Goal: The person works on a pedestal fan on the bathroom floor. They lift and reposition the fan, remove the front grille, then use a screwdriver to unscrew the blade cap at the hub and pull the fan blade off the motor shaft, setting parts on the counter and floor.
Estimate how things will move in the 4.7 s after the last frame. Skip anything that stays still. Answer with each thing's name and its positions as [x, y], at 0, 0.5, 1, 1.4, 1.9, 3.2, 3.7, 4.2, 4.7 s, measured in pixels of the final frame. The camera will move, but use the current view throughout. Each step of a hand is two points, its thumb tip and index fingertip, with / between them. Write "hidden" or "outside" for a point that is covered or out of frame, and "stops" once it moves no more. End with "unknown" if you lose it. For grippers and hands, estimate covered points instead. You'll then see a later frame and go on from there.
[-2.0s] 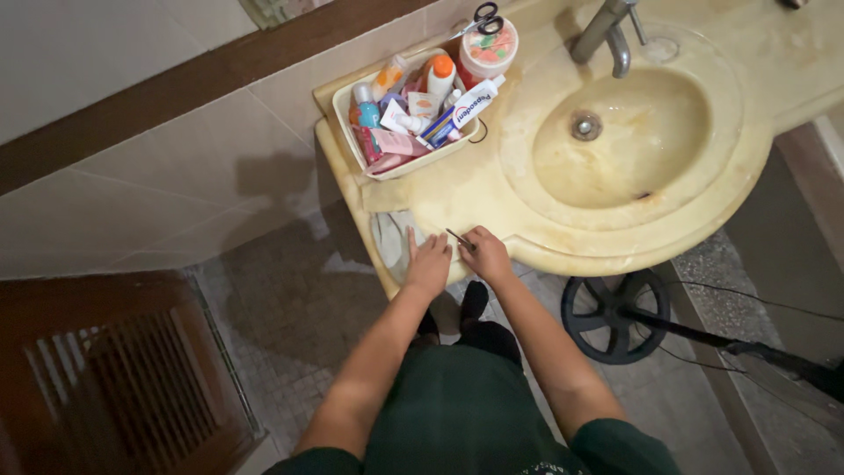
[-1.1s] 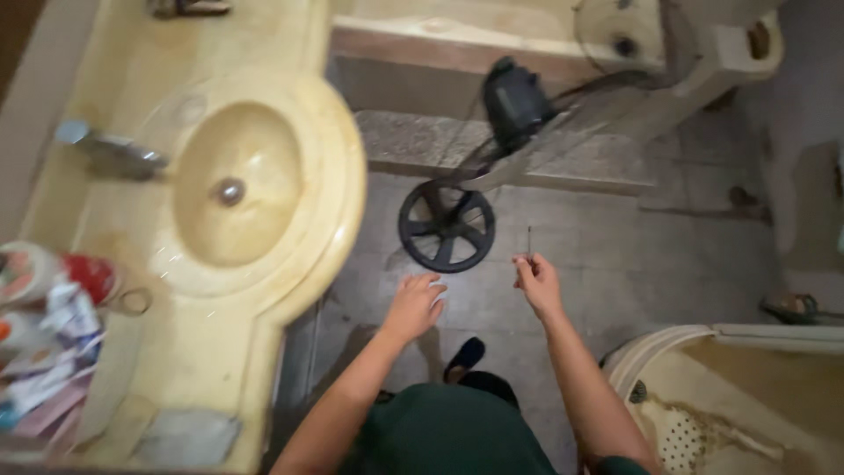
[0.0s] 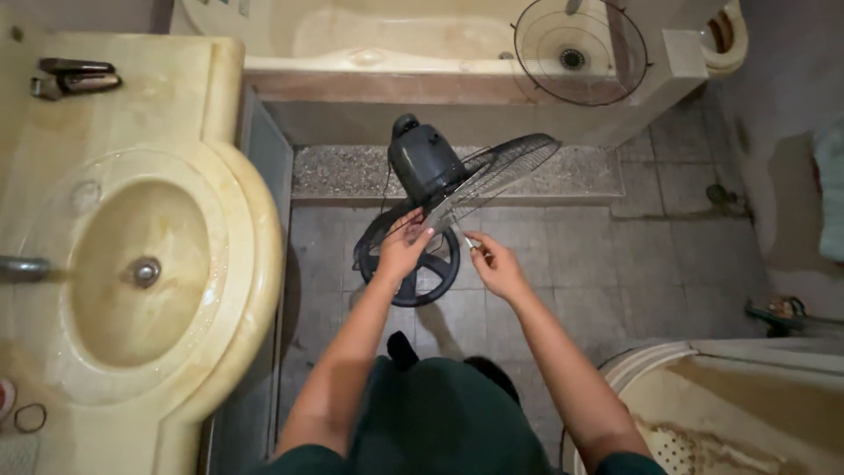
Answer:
yellow-handled screwdriver: [472, 245] [479, 242] [473, 230] [470, 224] [469, 227] [472, 243] [467, 246] [464, 258] [469, 246]
left hand: [436, 224]/[425, 200] [441, 220]/[441, 206] [441, 217]/[442, 206] [445, 217]/[446, 201] [445, 215]/[450, 200] [438, 216]/[438, 199] [437, 223]/[428, 213] stops
right hand: [471, 251]/[464, 232] [472, 242]/[463, 225] [471, 237]/[463, 220] [472, 221]/[460, 214] [467, 222]/[457, 214] [463, 226]/[455, 243] [447, 242]/[459, 250] [452, 240]/[444, 255] [449, 239]/[465, 244]

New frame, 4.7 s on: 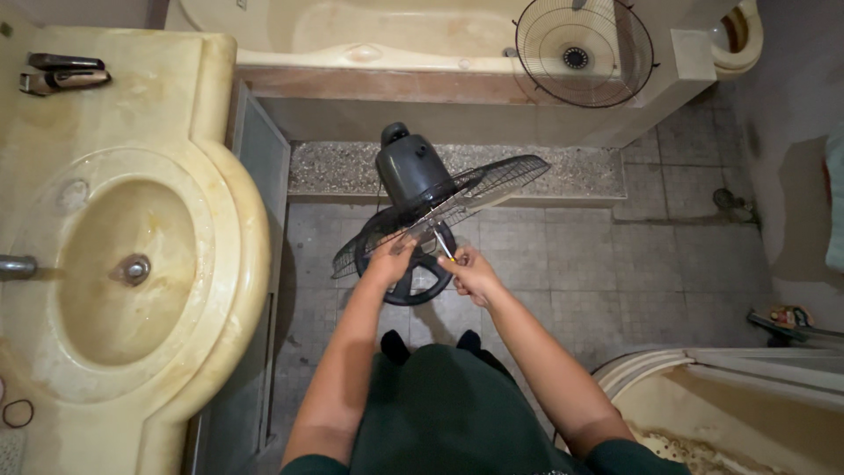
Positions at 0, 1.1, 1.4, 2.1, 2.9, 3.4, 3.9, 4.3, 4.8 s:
yellow-handled screwdriver: [451, 257] [446, 251] [452, 267] [449, 248] [449, 256] [434, 257] [432, 258] [441, 261] [476, 261]
curved silver fan blade: [414, 227] [415, 224] [415, 224] [415, 227] [411, 228] [390, 230] [385, 232] [391, 231] [401, 230]
left hand: [422, 231]/[418, 219] [418, 231]/[415, 221] [419, 231]/[415, 224] [421, 229]/[418, 216] [427, 234]/[433, 241] [418, 211]/[426, 211] [420, 214]/[422, 215] [427, 218]/[432, 219] [443, 261]/[447, 255]
right hand: [431, 250]/[448, 255] [439, 250]/[441, 254] [438, 252]/[436, 263] [442, 243]/[446, 247] [438, 253]/[446, 252] [433, 252]/[428, 257] [429, 256]/[424, 257] [434, 261]/[437, 263] [457, 260]/[454, 266]

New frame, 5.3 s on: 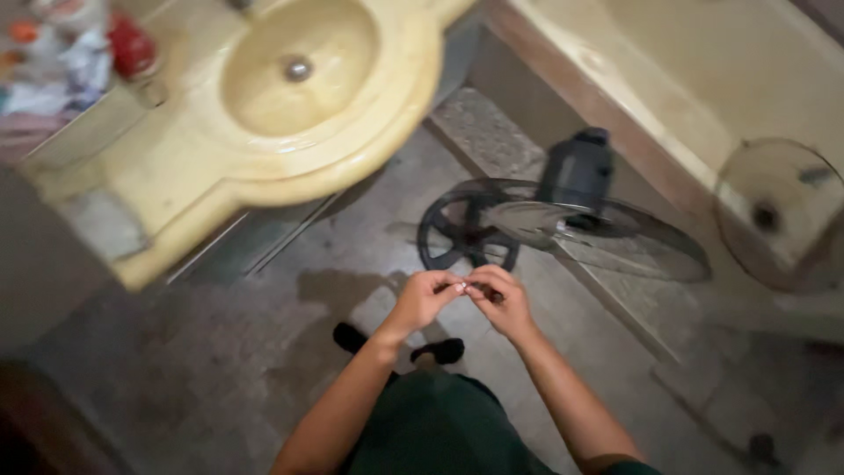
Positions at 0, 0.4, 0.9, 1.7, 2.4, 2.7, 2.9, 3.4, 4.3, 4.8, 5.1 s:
yellow-handled screwdriver: [491, 293] [360, 293] [238, 285] [203, 185] [190, 184] [185, 182] [187, 185] [313, 233] [525, 304] [543, 277] [544, 280]
small metal screw: [464, 285] [336, 288] [223, 292] [194, 197] hidden hidden hidden hidden hidden hidden hidden
left hand: [460, 289]/[466, 289] [339, 292]/[342, 290] [232, 290]/[234, 289] [198, 203]/[198, 199] [184, 204]/[189, 204] [178, 208]/[181, 201] [177, 210]/[182, 202] [185, 240]/[185, 227] [458, 276]/[462, 259] [513, 233]/[508, 216] [527, 237]/[540, 218]
right hand: [469, 289]/[468, 281] [335, 293]/[331, 288] [218, 294]/[207, 287] [191, 195]/[186, 188] [185, 188]/[181, 182] [178, 189]/[173, 182] [177, 193]/[170, 181] [296, 228]/[305, 224] [514, 309]/[524, 302] [529, 280]/[547, 268] [534, 277]/[554, 260]

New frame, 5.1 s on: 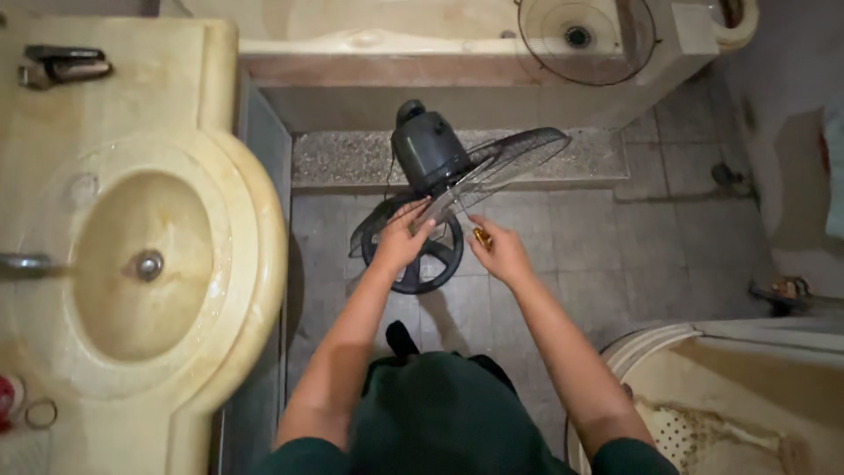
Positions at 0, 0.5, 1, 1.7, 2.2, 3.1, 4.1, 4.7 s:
yellow-handled screwdriver: [477, 232] [481, 235] [488, 230] [486, 228] [475, 212] [488, 236] [490, 224] [492, 222]
left hand: [436, 217]/[431, 195] [439, 217]/[441, 204] [442, 214]/[441, 204] [448, 210]/[451, 189] [441, 207]/[441, 186] [447, 209]/[448, 187] stops
right hand: [469, 237]/[469, 213] [475, 240]/[474, 218] [482, 236]/[479, 215] [482, 212]/[468, 200] [471, 206]/[458, 196] [474, 221]/[469, 231] [486, 217]/[488, 222] [481, 222]/[497, 209]

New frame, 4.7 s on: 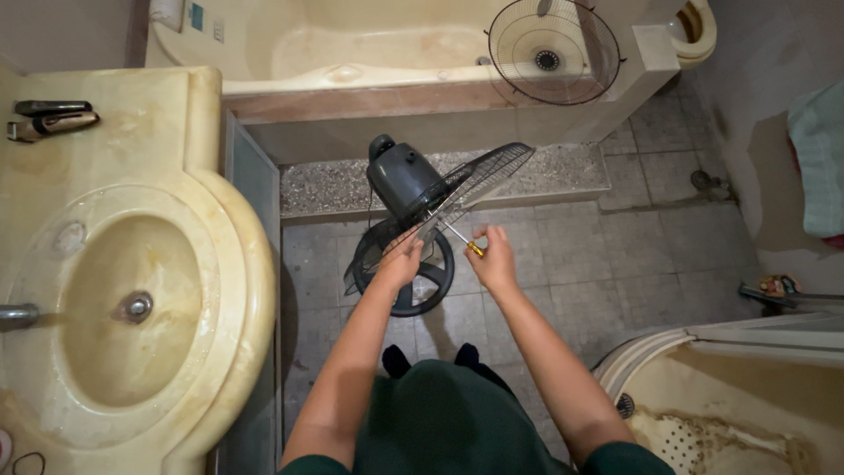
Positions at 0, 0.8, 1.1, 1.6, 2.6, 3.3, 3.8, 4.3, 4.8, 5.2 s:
yellow-handled screwdriver: [470, 244] [465, 241] [466, 246] [465, 250] [462, 243] [495, 301] [516, 248] [539, 255] [416, 289] [264, 400]
curved silver fan blade: [418, 232] [417, 230] [418, 230] [418, 231] [424, 229] [472, 253] [476, 219] [447, 226] [335, 295] [201, 420]
left hand: [427, 235]/[426, 216] [425, 231]/[424, 213] [425, 235]/[423, 215] [424, 236]/[423, 217] [428, 236]/[430, 215] [452, 272]/[460, 249] [483, 258]/[487, 243] [473, 269]/[476, 259] [381, 317]/[385, 303] [259, 425]/[265, 416]
right hand: [460, 244]/[474, 231] [455, 242]/[462, 244] [455, 241]/[469, 237] [460, 243]/[453, 250] [459, 234]/[452, 239] [473, 264]/[474, 252] [514, 257]/[513, 238] [515, 254]/[520, 243] [394, 298]/[397, 288] [252, 418]/[246, 408]

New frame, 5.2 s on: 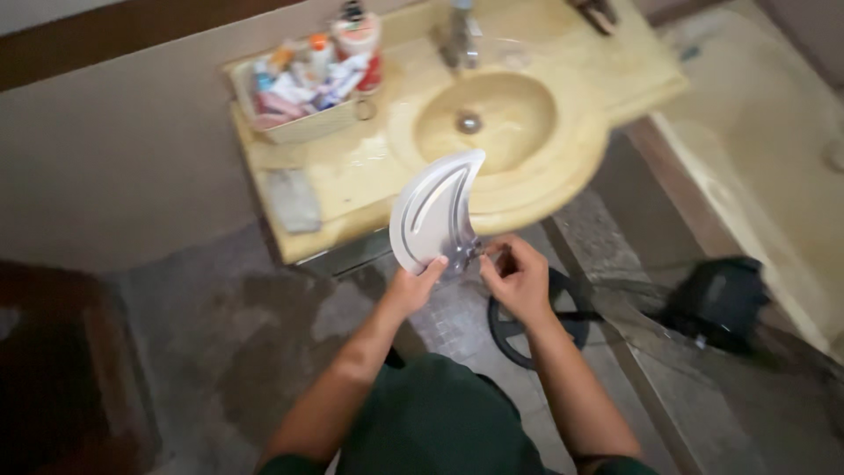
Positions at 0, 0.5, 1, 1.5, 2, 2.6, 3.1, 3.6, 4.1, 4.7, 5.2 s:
yellow-handled screwdriver: [502, 263] [401, 208] [365, 188] [361, 188] [356, 188] [378, 170] [418, 189] [493, 178] [565, 154] [601, 115] [604, 115]
curved silver fan blade: [433, 215] [316, 208] [313, 188] [316, 183] [315, 181] [330, 169] [376, 162] [470, 146] [546, 110] [586, 87] [591, 88]
left hand: [443, 261]/[445, 262] [334, 234]/[332, 230] [326, 202]/[316, 203] [325, 200]/[318, 202] [319, 200]/[315, 200] [326, 186]/[323, 188] [368, 177]/[373, 175] [462, 157]/[462, 152] [530, 113]/[530, 97] [576, 83]/[575, 75] [579, 95]/[572, 84]
right hand: [484, 259]/[491, 251] [388, 211]/[386, 208] [353, 193]/[354, 188] [347, 194]/[350, 191] [344, 194]/[345, 188] [363, 156]/[361, 160] [408, 153]/[411, 149] [477, 159]/[482, 155] [554, 121]/[556, 119] [589, 102]/[594, 101] [594, 101]/[600, 99]

